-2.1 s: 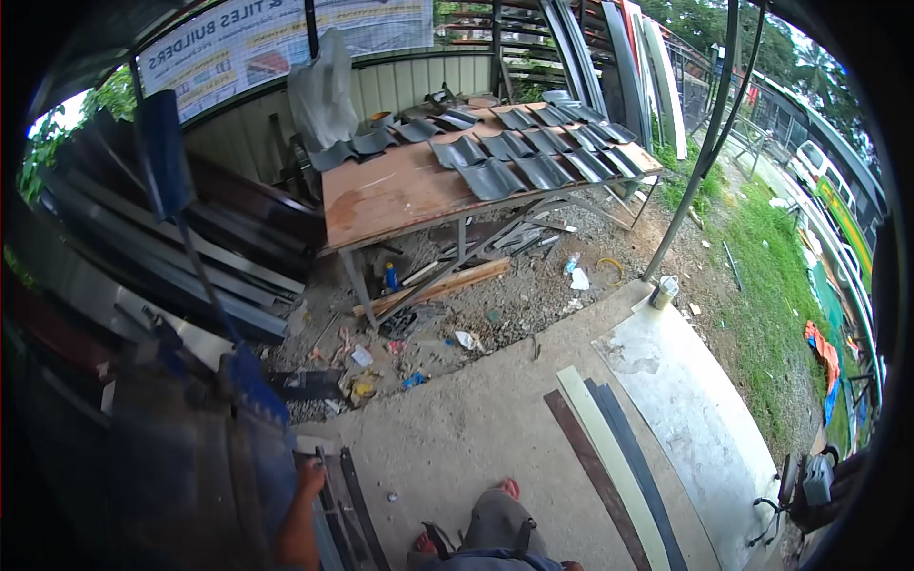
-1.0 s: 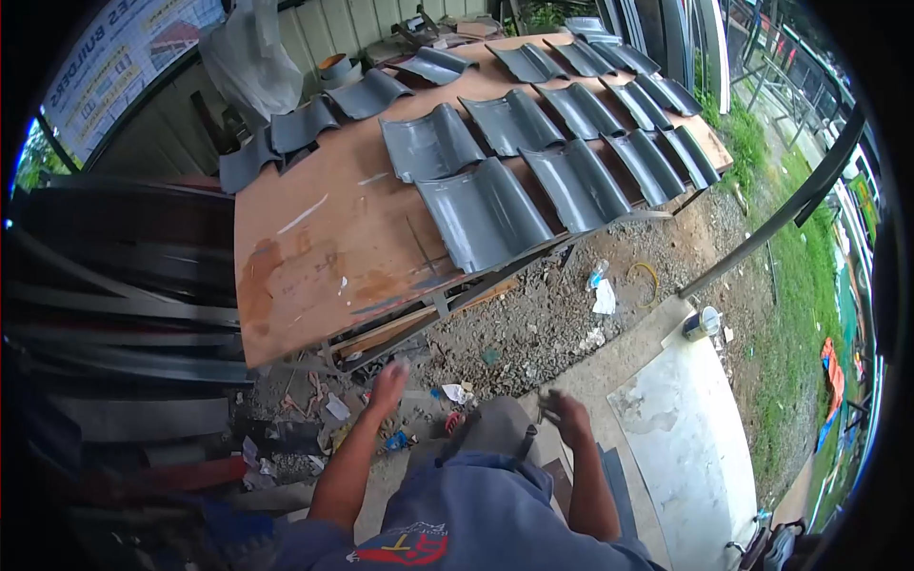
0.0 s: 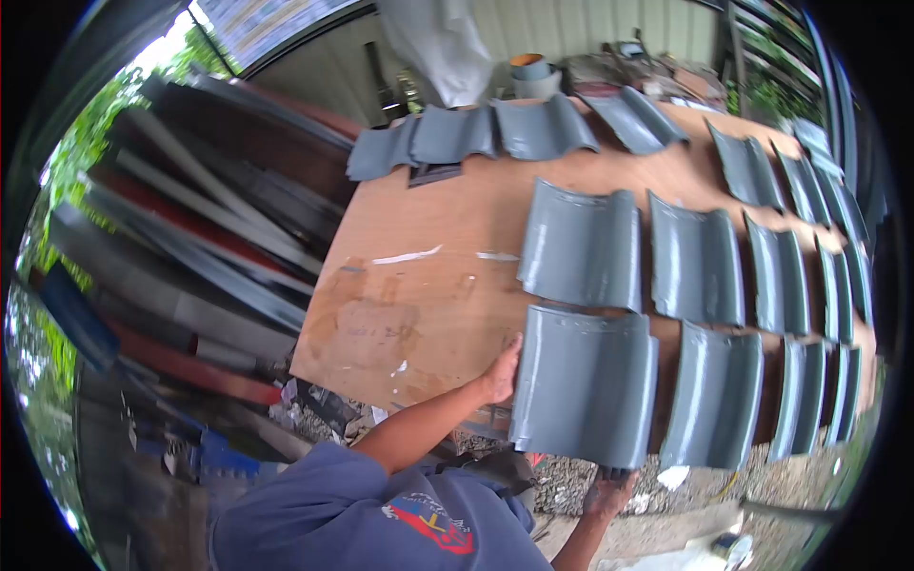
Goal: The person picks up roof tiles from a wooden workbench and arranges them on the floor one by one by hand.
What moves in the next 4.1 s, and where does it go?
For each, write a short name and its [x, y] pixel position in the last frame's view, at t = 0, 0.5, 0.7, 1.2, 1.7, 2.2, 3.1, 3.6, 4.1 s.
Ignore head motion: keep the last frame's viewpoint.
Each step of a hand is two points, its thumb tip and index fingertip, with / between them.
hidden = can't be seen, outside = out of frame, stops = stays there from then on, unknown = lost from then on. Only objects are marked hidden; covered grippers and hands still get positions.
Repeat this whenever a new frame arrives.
grey glazed roof tile: [583, 385] [527, 379] [498, 373] [429, 350] [370, 272] [363, 240] [372, 215] stops
left hand: [520, 334]/[545, 347] [462, 314]/[497, 341] [437, 312]/[473, 342] [367, 305]/[401, 328] [308, 272]/[336, 273] [297, 248]/[325, 251] [298, 240]/[312, 238] [395, 273]/[416, 279] [500, 243]/[526, 261]
right hand: [640, 474]/[631, 455] [542, 489]/[548, 468] [500, 487]/[511, 465] [436, 452]/[448, 433] [406, 320]/[399, 311] [398, 278]/[392, 274] [417, 261]/[405, 266] [609, 343]/[600, 335] [640, 311]/[614, 296]

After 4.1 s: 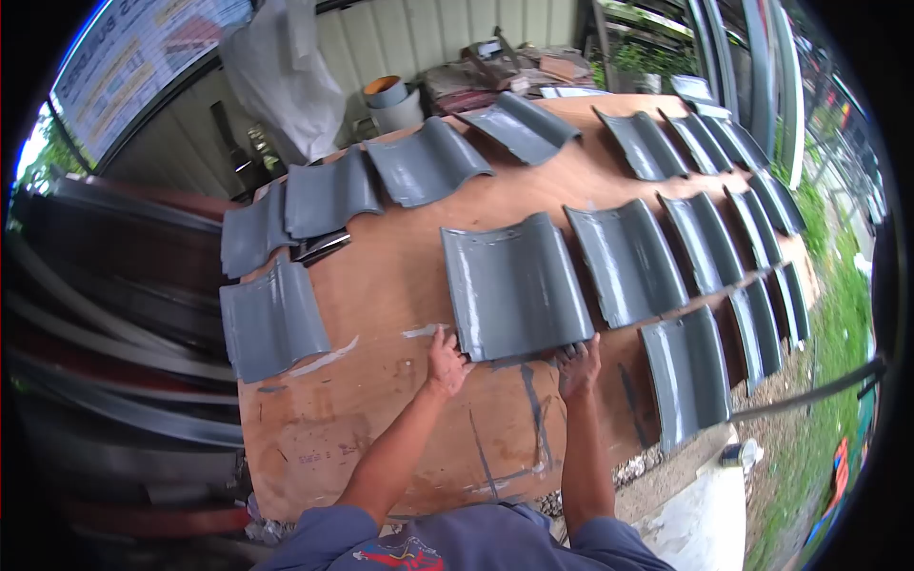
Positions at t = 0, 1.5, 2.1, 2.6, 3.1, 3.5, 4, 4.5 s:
grey glazed roof tile: [516, 288] [396, 313] [379, 287] stops
grey glazed roof tile: [626, 261] [626, 261] [626, 261] [626, 261] [626, 261] [627, 262] [616, 252] [546, 223]
left hand: [437, 327]/[465, 330] [309, 377]/[343, 370] [325, 395]/[337, 389] [480, 359]/[501, 359] [584, 295]/[583, 301] [579, 246]/[587, 257] [561, 229]/[572, 242] [480, 215]/[495, 224]
right hand: [601, 341]/[570, 336] [470, 346]/[442, 339] [460, 323]/[431, 332] [654, 413]/[616, 399] [726, 309]/[705, 311] [707, 282]/[691, 290] [694, 257]/[684, 275] [629, 216]/[620, 232]

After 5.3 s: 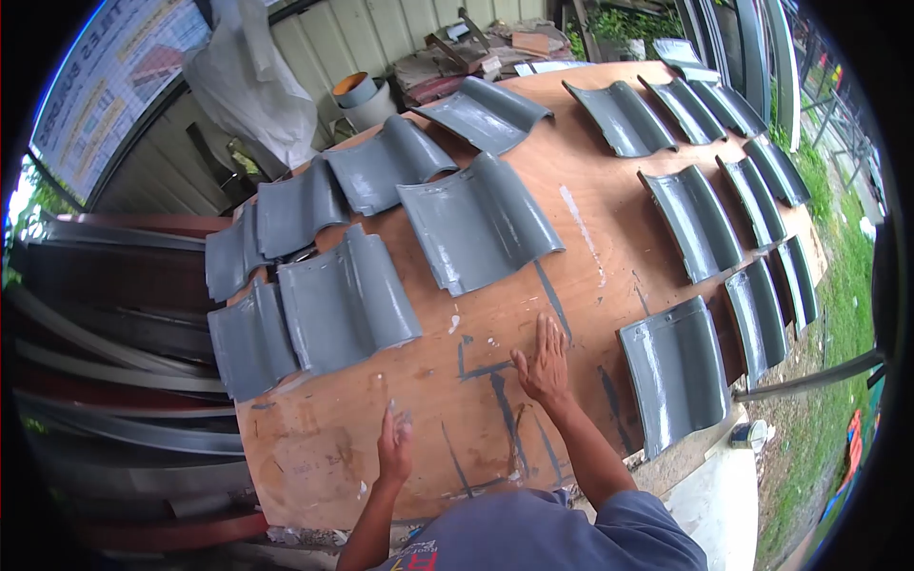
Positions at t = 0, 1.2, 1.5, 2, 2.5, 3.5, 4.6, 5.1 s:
grey glazed roof tile: [676, 373] [676, 373] [676, 373] [676, 374] [674, 373] [623, 271] [592, 207] [592, 204]
left hand: [404, 426]/[388, 402] [454, 511]/[443, 488] [539, 497]/[548, 477] [623, 378]/[627, 370] [629, 363]/[631, 362] [567, 221]/[573, 238] [536, 153]/[530, 183] [542, 141]/[529, 165]
right hand: [519, 350]/[546, 317] [676, 531]/[653, 512] [727, 491]/[705, 473] [747, 424]/[724, 410] [753, 415]/[727, 408] [711, 319]/[680, 324] [684, 231]/[660, 238] [676, 246]/[650, 252]

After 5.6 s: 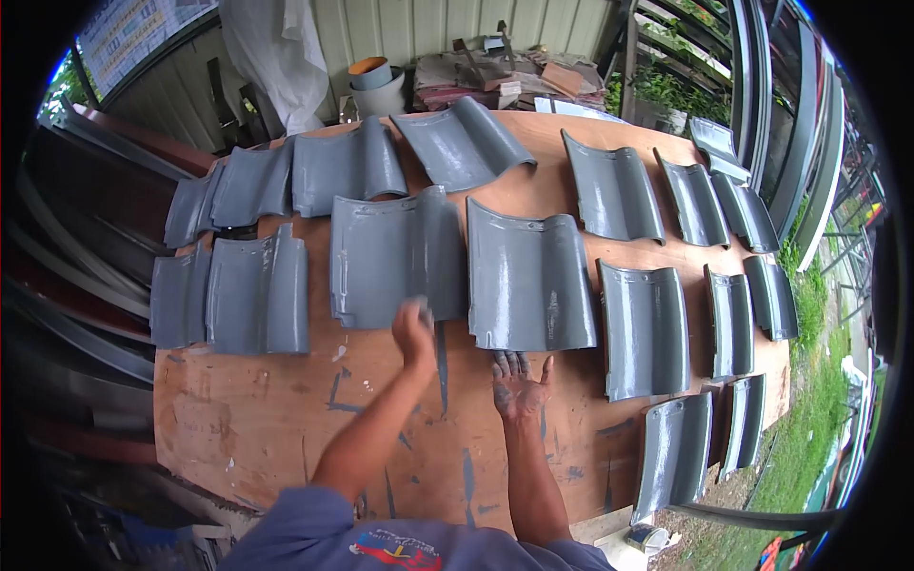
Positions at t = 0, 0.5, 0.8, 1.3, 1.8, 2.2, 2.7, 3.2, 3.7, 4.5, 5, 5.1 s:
left hand: [419, 302]/[434, 303] [379, 331]/[410, 330] [377, 340]/[409, 337] [406, 453]/[379, 421] [415, 464]/[390, 425] [415, 464]/[392, 426] [414, 469]/[396, 432] [412, 479]/[393, 437] [407, 491]/[391, 452] [595, 494]/[596, 483] [654, 432]/[651, 429] [647, 416]/[643, 412]
right hand: [553, 358]/[515, 347] [557, 357]/[519, 351] [542, 365]/[519, 364] [545, 488]/[569, 474] [534, 487]/[561, 469] [530, 538]/[550, 518] outside outside outside [665, 562]/[654, 551] [717, 519]/[710, 509] [716, 516]/[708, 504]

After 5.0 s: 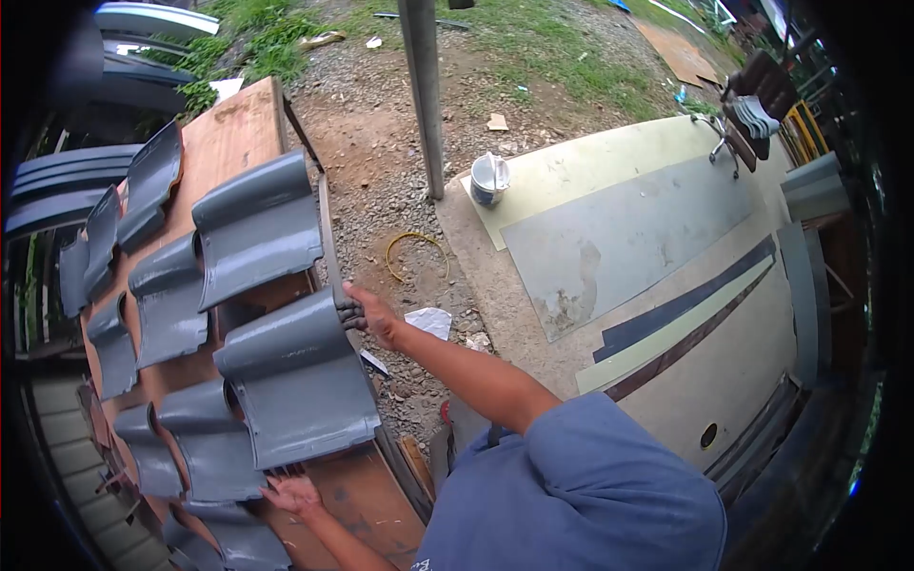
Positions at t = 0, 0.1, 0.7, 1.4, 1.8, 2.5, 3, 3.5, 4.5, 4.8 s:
grey glazed roof tile: [299, 380] [301, 378] [329, 373] [503, 286] [633, 208] [710, 131] [710, 119] [689, 123] [673, 141] [673, 141]
left hand: [258, 485]/[263, 461] [252, 485]/[257, 462] [255, 472]/[266, 448] [407, 369]/[412, 343] [589, 175]/[595, 182] [673, 77]/[677, 90] [692, 65]/[692, 78] [671, 78]/[671, 89] [662, 102]/[655, 109] [674, 87]/[669, 96]
right hand: [347, 281]/[336, 300] [345, 281]/[333, 300] [391, 275]/[376, 299] [596, 211]/[591, 225] [698, 195]/[696, 201] [767, 137]/[755, 140] [756, 131]/[742, 136] [731, 128]/[719, 137] [710, 149]/[705, 158] [733, 165]/[736, 173]

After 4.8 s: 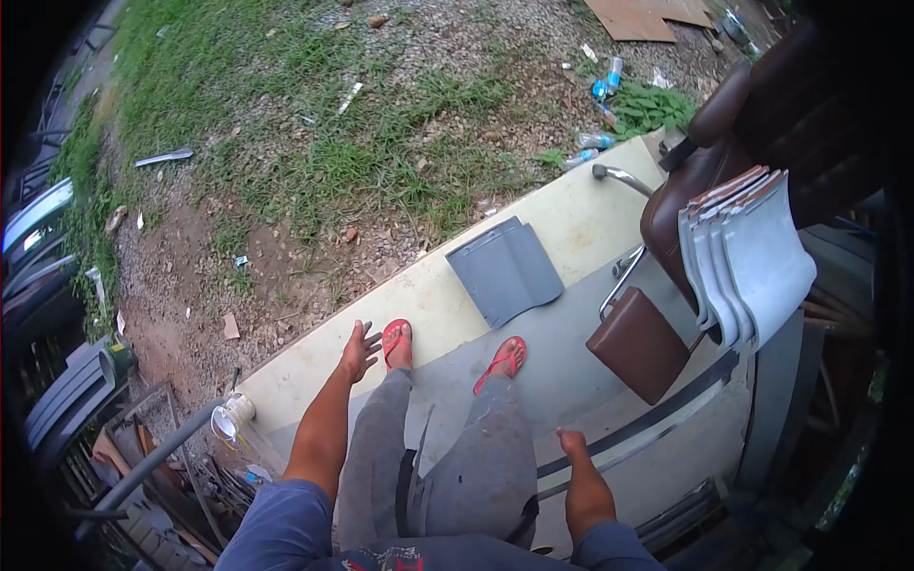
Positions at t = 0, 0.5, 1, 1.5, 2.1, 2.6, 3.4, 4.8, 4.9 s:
grey glazed roof tile: [153, 510] [153, 510] [153, 510] [153, 510] [153, 510] [153, 510] [151, 509] [212, 549] [226, 562]
left hand: [356, 320]/[367, 321] outside outside outside outside [225, 570]/[225, 562] [155, 535]/[158, 528] [169, 533]/[175, 531] [176, 542]/[184, 538]
right hand: [558, 428]/[566, 433] [585, 450]/[595, 424] [367, 564]/[388, 547] [290, 546]/[307, 541] [184, 516]/[197, 510] [162, 505]/[174, 504] [132, 489]/[139, 490] outside outside

